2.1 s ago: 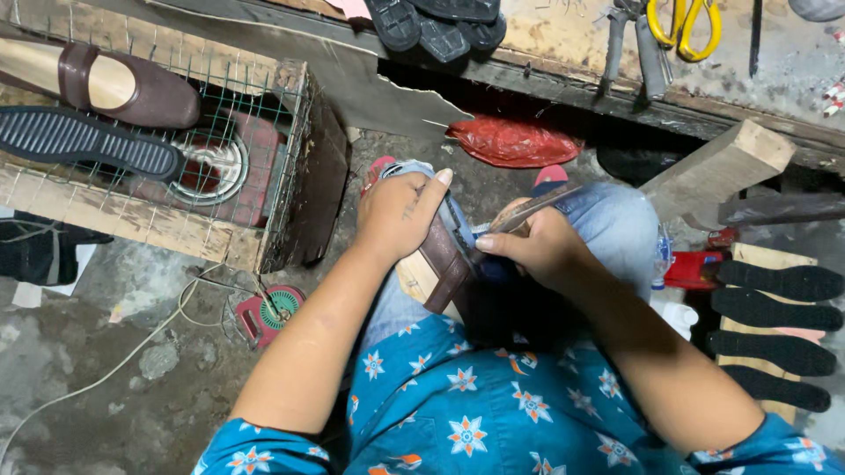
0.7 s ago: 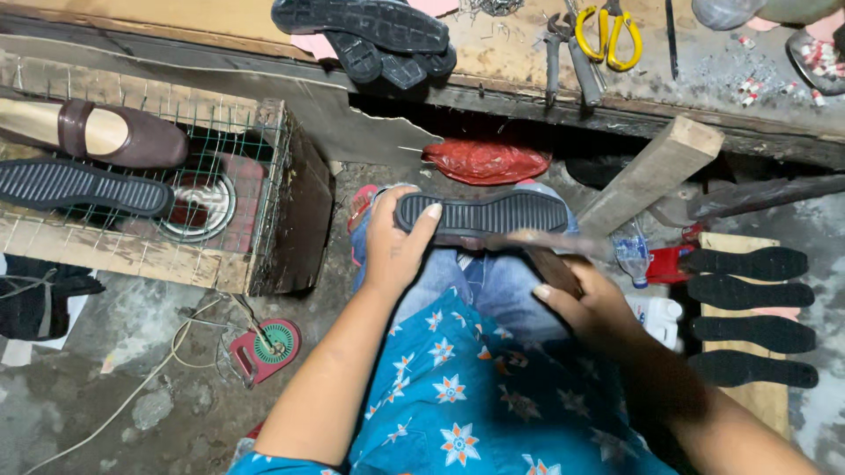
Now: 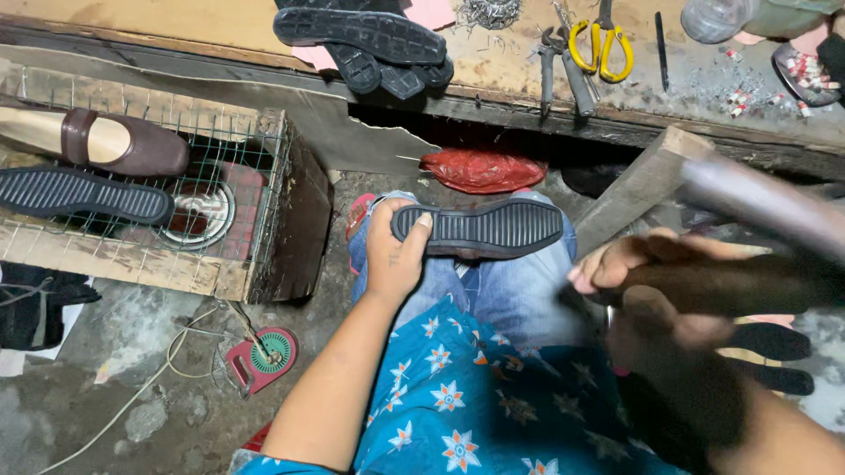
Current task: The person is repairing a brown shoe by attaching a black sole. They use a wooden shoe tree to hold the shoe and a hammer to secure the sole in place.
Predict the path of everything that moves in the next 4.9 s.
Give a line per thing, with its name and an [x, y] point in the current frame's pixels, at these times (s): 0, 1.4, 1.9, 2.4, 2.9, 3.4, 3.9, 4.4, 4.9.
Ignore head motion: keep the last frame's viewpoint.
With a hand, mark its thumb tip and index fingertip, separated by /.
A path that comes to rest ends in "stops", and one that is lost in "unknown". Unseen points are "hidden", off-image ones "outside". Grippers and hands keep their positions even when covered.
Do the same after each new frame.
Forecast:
brown shoe with black sole on wooden last: [478, 230] [479, 231] [481, 235] [484, 233] [491, 231] [498, 236] [503, 238] [514, 240] [519, 242]
cobbler's hammer with wooden handle: [753, 244] [518, 233] [496, 238] [523, 223] [587, 234] [554, 237] [616, 250] [584, 259] [629, 245]
left hand: [425, 221]/[411, 209] [429, 225]/[414, 214] [443, 261]/[428, 215] [441, 263]/[430, 216] [442, 262]/[431, 218] [458, 227]/[462, 217] [458, 241]/[465, 222] [509, 235]/[539, 184] [500, 244]/[539, 199]
right hand: [619, 283]/[586, 271] [537, 289]/[553, 272] [522, 298]/[538, 288] [534, 296]/[536, 284] [569, 289]/[567, 282] [562, 290]/[580, 276] [606, 318]/[616, 309] [589, 324]/[596, 307] [629, 327]/[634, 320]

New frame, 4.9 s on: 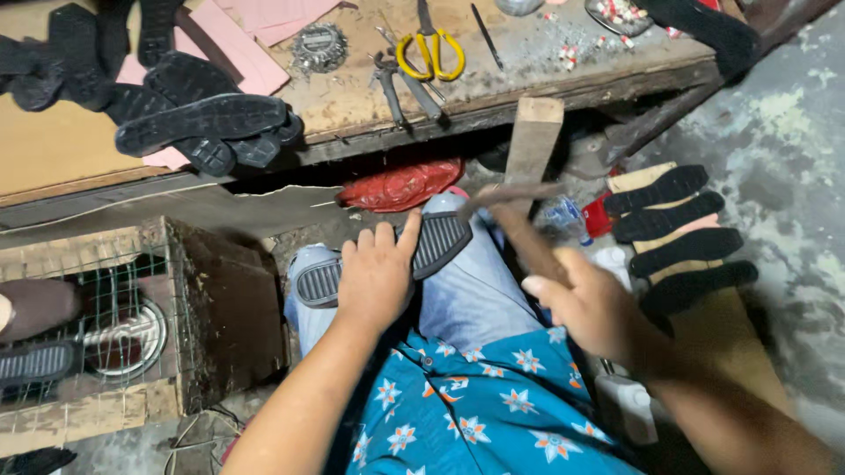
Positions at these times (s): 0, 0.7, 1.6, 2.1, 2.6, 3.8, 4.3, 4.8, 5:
brown shoe with black sole on wooden last: [412, 255] [408, 254] [392, 268] [379, 268] [382, 270] [379, 260] [379, 264] [374, 263] [366, 273]
cobbler's hammer with wooden handle: [515, 218] [499, 226] [459, 242] [435, 228] [551, 216] [684, 275] [502, 229] [384, 278] [439, 257]
left hand: [397, 263]/[413, 209] [397, 266]/[414, 210] [350, 282]/[300, 242] [326, 276]/[314, 268] [324, 282]/[310, 274] [320, 270]/[297, 258] [324, 271]/[311, 253] [337, 306]/[309, 259] [347, 312]/[322, 265]
right hand: [542, 294]/[548, 284] [511, 274]/[527, 254] [478, 287]/[500, 275] [469, 290]/[485, 282] [454, 303]/[449, 285] [542, 300]/[540, 275] [504, 278]/[512, 274] [405, 319]/[417, 312] [447, 332]/[443, 322]

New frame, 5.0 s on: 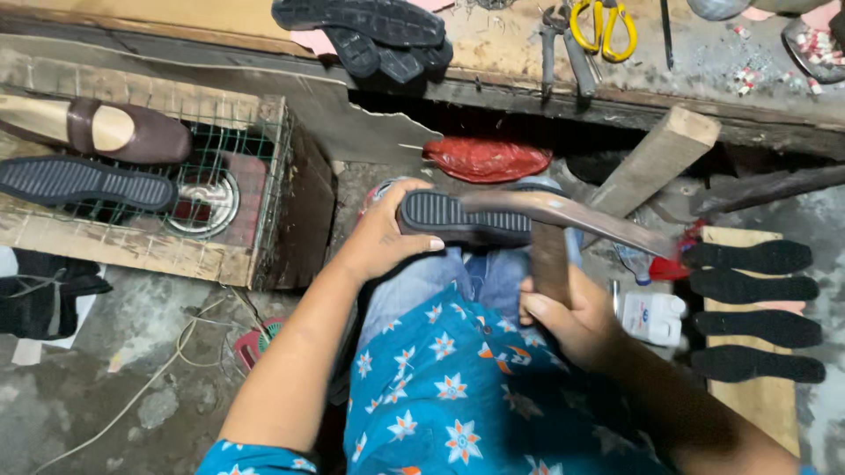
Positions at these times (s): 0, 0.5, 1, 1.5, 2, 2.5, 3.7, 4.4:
brown shoe with black sole on wooden last: [475, 218] [417, 277] [416, 269] [421, 261] [433, 283] [434, 279] [428, 268] [402, 273]
cobbler's hammer with wooden handle: [552, 230] [511, 235] [488, 209] [433, 192] [506, 227] [475, 218] [508, 258] [500, 241]
left hand: [443, 248]/[434, 195] [408, 217]/[411, 199] [409, 219]/[414, 207] [417, 191]/[418, 204] [410, 208]/[416, 217] [419, 200]/[413, 217] [423, 193]/[409, 215] [431, 189]/[412, 202]
right hand: [534, 304]/[528, 293] [488, 257]/[482, 243] [465, 234]/[466, 235] [423, 223]/[451, 205] [480, 250]/[479, 253] [465, 257]/[494, 245] [479, 273]/[468, 239] [467, 260]/[459, 229]

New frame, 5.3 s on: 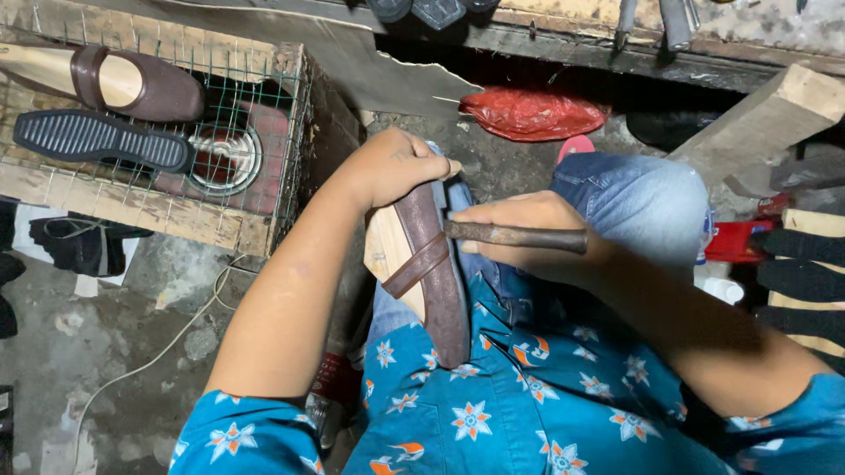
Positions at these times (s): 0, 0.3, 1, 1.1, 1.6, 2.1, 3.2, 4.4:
brown shoe with black sole on wooden last: [420, 264] [420, 262] [417, 265] [418, 263] [398, 268] [391, 273] [454, 287] [493, 310]
cobbler's hammer with wooden handle: [515, 236] [524, 253] [517, 272] [519, 268] [527, 269] [528, 255] [604, 285] [671, 281]
left hand: [449, 169]/[433, 183] [448, 166]/[435, 177] [443, 172]/[430, 183] [445, 171]/[423, 185] [386, 171]/[409, 160] [375, 205]/[397, 166] [470, 288]/[458, 200] [506, 346]/[515, 257]
right hand: [475, 256]/[459, 228] [483, 271]/[465, 243] [483, 280]/[459, 261] [484, 276]/[473, 267] [500, 285]/[501, 272] [492, 268]/[493, 259] [544, 312]/[565, 290] [596, 326]/[616, 304]

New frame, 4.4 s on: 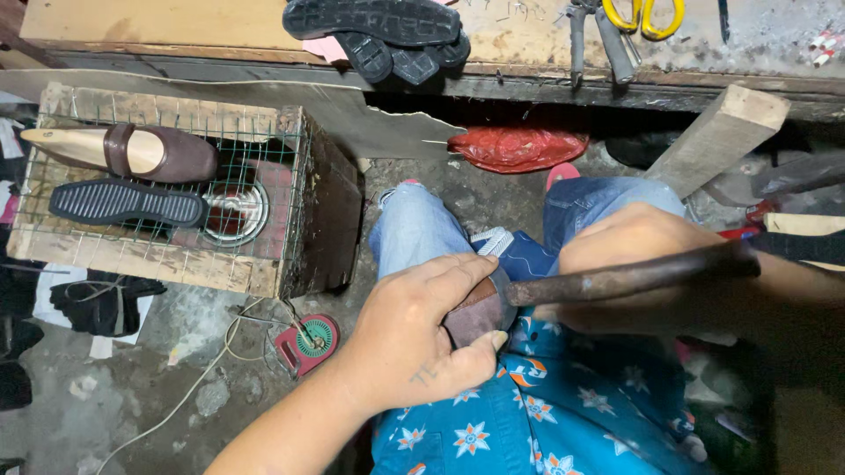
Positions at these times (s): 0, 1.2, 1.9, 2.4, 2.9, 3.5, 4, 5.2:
brown shoe with black sole on wooden last: [478, 314] [453, 291] [404, 179] [421, 174] [447, 189] [417, 227] [406, 208] [405, 183]
cobbler's hammer with wooden handle: [631, 277] [620, 294] [564, 152] [571, 121] [581, 148] [502, 226] [541, 293] [515, 262]
left hand: [493, 345]/[492, 266] [468, 332]/[464, 239] [424, 224]/[418, 131] [441, 216]/[436, 129] [472, 219]/[470, 150] [330, 234]/[411, 221] [376, 223]/[398, 178] [387, 215]/[411, 182]
right hand: [573, 323]/[589, 303] [541, 319]/[581, 305] [492, 184]/[519, 181] [509, 169]/[532, 171] [509, 197]/[555, 181] [467, 273]/[449, 191] [489, 307]/[488, 274] [466, 273]/[489, 268]

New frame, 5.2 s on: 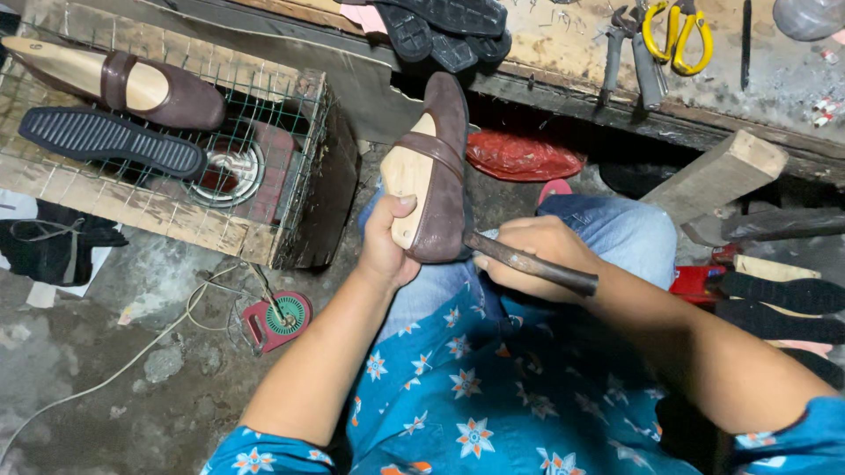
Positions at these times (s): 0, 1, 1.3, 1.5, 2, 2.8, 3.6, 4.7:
brown shoe with black sole on wooden last: [430, 172] [434, 176] [430, 169] [432, 177] [411, 239] [418, 227] [433, 243] [412, 221]
cobbler's hammer with wooden handle: [531, 264] [536, 267] [521, 261] [537, 262] [503, 267] [508, 256] [528, 258] [502, 263]
left hand: [409, 200]/[435, 172] [409, 220]/[435, 183] [410, 215]/[434, 177] [418, 233]/[436, 189] [387, 142]/[383, 140] [391, 135]/[379, 138] [418, 161]/[391, 146] [381, 127]/[349, 123]
right hand: [482, 269]/[504, 267] [491, 278]/[497, 275] [481, 272]/[502, 271] [488, 268]/[494, 252] [475, 279]/[480, 244] [473, 262]/[483, 252] [486, 262]/[494, 258] [472, 261]/[488, 258]

